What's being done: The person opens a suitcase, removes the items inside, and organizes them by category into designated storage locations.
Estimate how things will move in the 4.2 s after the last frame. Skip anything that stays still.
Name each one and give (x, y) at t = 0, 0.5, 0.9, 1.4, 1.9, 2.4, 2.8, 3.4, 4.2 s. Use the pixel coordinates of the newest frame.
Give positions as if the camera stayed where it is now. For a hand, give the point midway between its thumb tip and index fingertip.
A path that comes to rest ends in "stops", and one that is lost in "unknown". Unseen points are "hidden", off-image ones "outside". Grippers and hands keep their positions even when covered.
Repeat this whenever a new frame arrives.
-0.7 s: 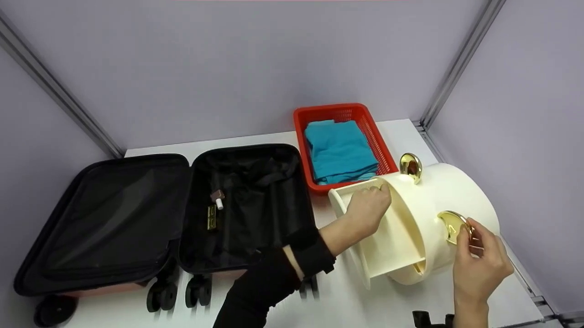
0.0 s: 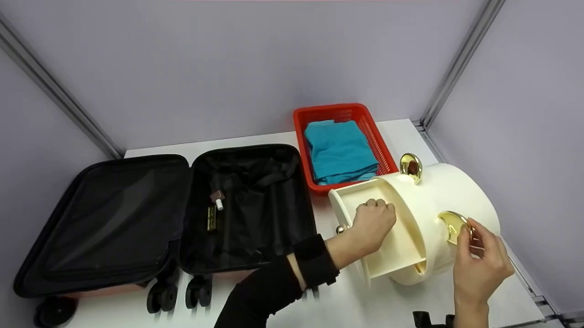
cream drawer with arched front: (389, 241) (389, 241) (389, 241) (389, 241) (377, 228) (385, 226) (392, 224) (396, 217) (394, 218)
round navy powder compact: hidden (382, 221) (367, 213) (367, 213) (367, 213) (367, 213) (367, 213) hidden hidden
left hand: (382, 217) (380, 223) (354, 210) (340, 228) (346, 230) (365, 226) (381, 222) (393, 218) unknown

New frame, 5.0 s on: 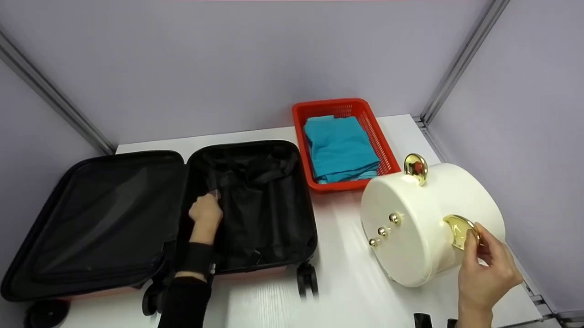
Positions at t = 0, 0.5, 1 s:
left hand: (212, 207) (229, 206) unknown

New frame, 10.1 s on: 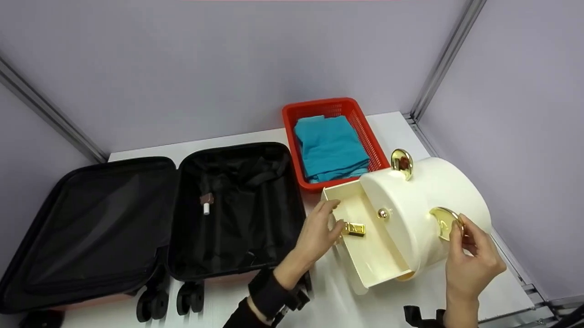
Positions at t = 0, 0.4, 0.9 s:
left hand: (341, 212) (332, 237) unknown

